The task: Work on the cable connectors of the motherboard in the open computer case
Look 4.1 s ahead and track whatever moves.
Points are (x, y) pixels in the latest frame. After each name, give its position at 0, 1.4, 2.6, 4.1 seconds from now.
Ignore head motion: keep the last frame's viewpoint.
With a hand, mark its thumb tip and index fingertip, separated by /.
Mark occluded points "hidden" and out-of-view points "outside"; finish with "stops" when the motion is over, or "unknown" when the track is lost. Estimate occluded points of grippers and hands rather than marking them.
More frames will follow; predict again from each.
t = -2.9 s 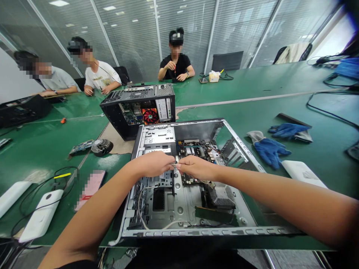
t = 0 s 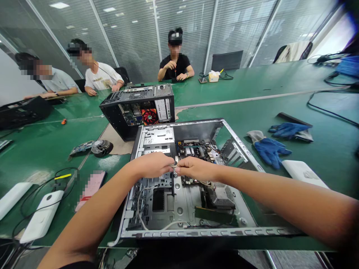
right hand: (175, 171)/(182, 177) (175, 168)/(182, 175) (181, 170)/(178, 169) (183, 169)/(182, 170)

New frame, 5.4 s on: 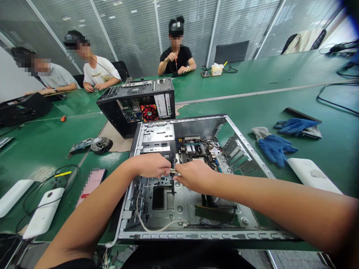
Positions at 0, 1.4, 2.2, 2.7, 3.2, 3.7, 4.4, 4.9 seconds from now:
right hand: (176, 177)/(180, 173) (181, 174)/(177, 170) (181, 171)/(182, 173) (181, 171)/(179, 172) (175, 175)/(179, 175) stops

